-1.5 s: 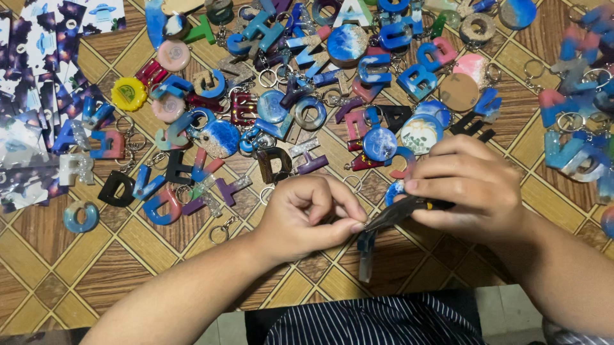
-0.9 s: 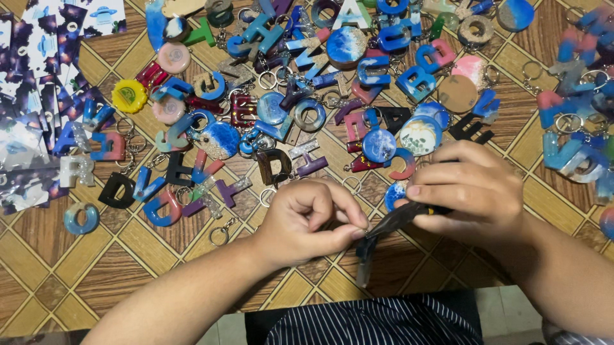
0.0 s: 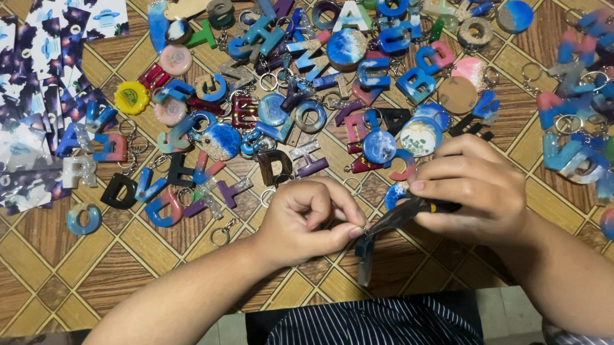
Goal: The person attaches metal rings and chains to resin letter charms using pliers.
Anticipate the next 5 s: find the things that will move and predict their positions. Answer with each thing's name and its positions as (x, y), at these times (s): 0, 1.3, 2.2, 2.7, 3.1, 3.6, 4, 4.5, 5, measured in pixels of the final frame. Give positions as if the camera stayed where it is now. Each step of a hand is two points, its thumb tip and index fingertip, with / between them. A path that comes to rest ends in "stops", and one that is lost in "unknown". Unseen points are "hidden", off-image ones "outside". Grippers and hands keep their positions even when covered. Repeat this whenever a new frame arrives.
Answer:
teal and clear resin letter T charm: (365, 259) (369, 251) (367, 249) (368, 247) (368, 242) stops
right hand: (411, 216)/(417, 190) (403, 206)/(412, 187) (398, 208)/(407, 187) (398, 212)/(403, 192) (399, 212)/(405, 192) (400, 208)/(405, 190) (401, 209)/(407, 189) (399, 206)/(407, 188) (407, 210)/(413, 188)

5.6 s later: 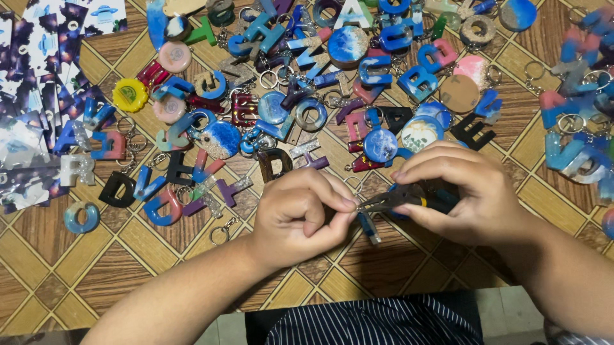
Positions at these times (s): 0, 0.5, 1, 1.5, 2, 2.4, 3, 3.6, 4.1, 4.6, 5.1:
teal and clear resin letter T charm: (368, 227) (366, 224) (369, 229) (369, 247) (369, 243) (369, 242) (321, 211) (325, 270) (350, 284) (363, 269) (361, 280)
left hand: (352, 213)/(308, 234) (352, 211)/(310, 232) (355, 215)/(307, 234) (354, 222)/(308, 232) (355, 219)/(307, 230) (354, 219)/(305, 230) (314, 181)/(283, 185) (330, 237)/(288, 220) (350, 270)/(303, 269) (349, 274)/(339, 270) (351, 266)/(306, 265)
right hand: (394, 211)/(400, 185) (392, 213)/(400, 187) (402, 218)/(403, 192) (406, 225)/(402, 199) (407, 221)/(403, 195) (408, 217)/(407, 191) (408, 207)/(416, 181) (416, 185)/(424, 166) (413, 193)/(419, 172) (410, 189)/(414, 172) (412, 187)/(423, 166)

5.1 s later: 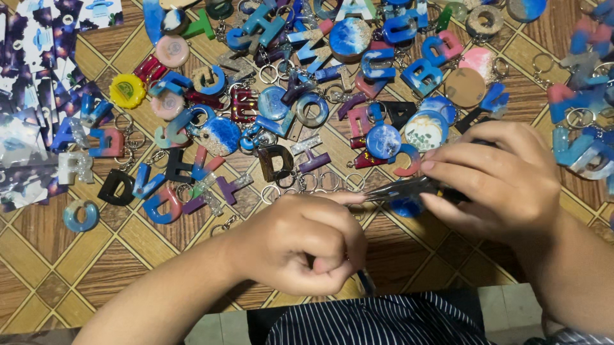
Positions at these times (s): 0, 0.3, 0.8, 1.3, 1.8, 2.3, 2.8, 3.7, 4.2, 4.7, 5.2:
black needle-nose pliers: (408, 188) (426, 179) (407, 184) (399, 185) (401, 191) (401, 194) (402, 197) (399, 193) (401, 198) (401, 199) (395, 191)
teal and clear resin letter T charm: (366, 282) (368, 202) (357, 165) (356, 189) (361, 192) (364, 195) (364, 197) (359, 191) (362, 196) (361, 199) (355, 188)
left hand: (355, 267)/(309, 267) (340, 193)/(299, 203) (344, 188)/(305, 203) (346, 193)/(305, 210) (350, 197)/(308, 218) (351, 201)/(308, 222) (351, 206)/(308, 224) (344, 199)/(302, 221) (347, 203)/(304, 227) (349, 206)/(305, 229) (348, 195)/(317, 219)
right hand: (417, 186)/(429, 164) (421, 187)/(441, 159) (400, 189)/(416, 170) (392, 189)/(411, 173) (390, 199)/(411, 178) (395, 202)/(412, 179) (399, 205)/(416, 183) (400, 197)/(421, 179) (403, 199)/(419, 184) (407, 202)/(419, 183) (400, 195)/(417, 181)

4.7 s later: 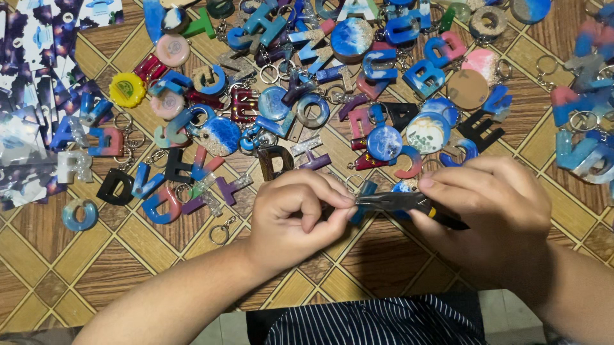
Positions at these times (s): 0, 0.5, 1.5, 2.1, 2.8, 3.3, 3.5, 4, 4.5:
teal and clear resin letter T charm: (363, 201) (356, 190) (355, 183) (356, 188) (360, 186) (363, 183) (362, 185) (363, 189) (359, 192)
left hand: (350, 208)/(306, 232) (349, 197)/(317, 222) (353, 201)/(321, 226) (350, 203)/(321, 228) (348, 197)/(316, 225) (350, 195)/(321, 221) (349, 196)/(321, 222) (352, 200)/(323, 224) (348, 195)/(322, 218)

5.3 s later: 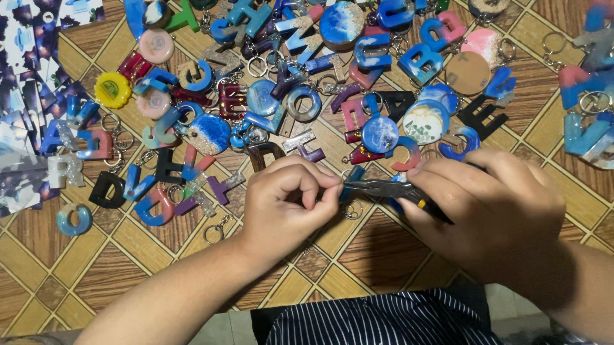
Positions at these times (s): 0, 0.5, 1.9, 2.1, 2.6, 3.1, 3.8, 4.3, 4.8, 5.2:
teal and clear resin letter T charm: (351, 183) (354, 186) (355, 189) (355, 189) (356, 194) (357, 196) (355, 184) (354, 186) (354, 186) (352, 170)
metal key ring with chain: hidden hidden (330, 180) (330, 181) (327, 192) (318, 203) (316, 202) (316, 202) (316, 202) (337, 193)
left hand: (338, 186)/(311, 209) (342, 188)/(315, 214) (345, 198)/(342, 164) (345, 197)/(343, 167) (344, 201)/(344, 174) (344, 202)/(346, 178) (346, 196)/(337, 183) (342, 198)/(338, 194) (341, 197)/(337, 196) (334, 179)/(319, 162)
right hand: (400, 194)/(418, 175) (397, 196)/(414, 180) (401, 198)/(414, 177) (401, 202)/(412, 176) (400, 205)/(413, 187) (399, 201)/(417, 186) (401, 197)/(413, 176) (402, 198)/(413, 181) (401, 197)/(414, 180) (400, 186)/(415, 166)

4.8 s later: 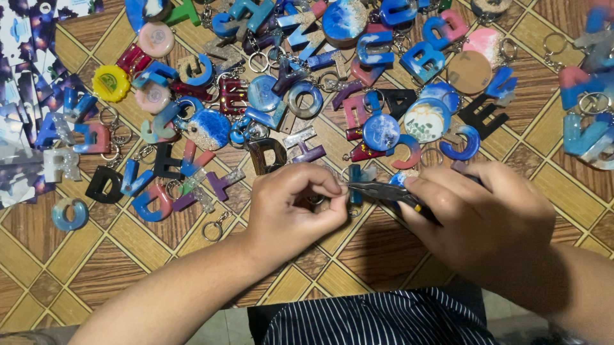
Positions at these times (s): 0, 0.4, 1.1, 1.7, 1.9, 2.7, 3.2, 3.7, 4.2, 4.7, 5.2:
black needle-nose pliers: (391, 193) (397, 178) (425, 177) (487, 205) (563, 224) outside (574, 172) (578, 155) (481, 41) (472, 65) (463, 61)
teal and clear resin letter T charm: (355, 183) (353, 167) (374, 176) (426, 186) (505, 207) outside hidden hidden hidden hidden hidden
metal key ring with chain: (317, 199) (338, 190) (347, 204) (394, 200) (489, 219) hidden hidden hidden hidden hidden hidden
left hand: (341, 194)/(338, 193) (335, 176)/(320, 159) (336, 168)/(344, 157) (362, 205)/(362, 179) (339, 197)/(355, 191) (269, 154)/(279, 158) (266, 155)/(275, 171) (304, 186)/(321, 190) (306, 186)/(325, 170) (329, 118)/(337, 108) (367, 53)/(368, 13)
right hand: (402, 195)/(415, 178) (401, 184)/(416, 164) (389, 181)/(390, 163) (430, 198)/(445, 183) (513, 220)/(519, 218) outside (552, 199)/(580, 162) (534, 179)/(585, 141) (460, 86)/(480, 37) (453, 100)/(476, 52) (453, 97)/(466, 61)

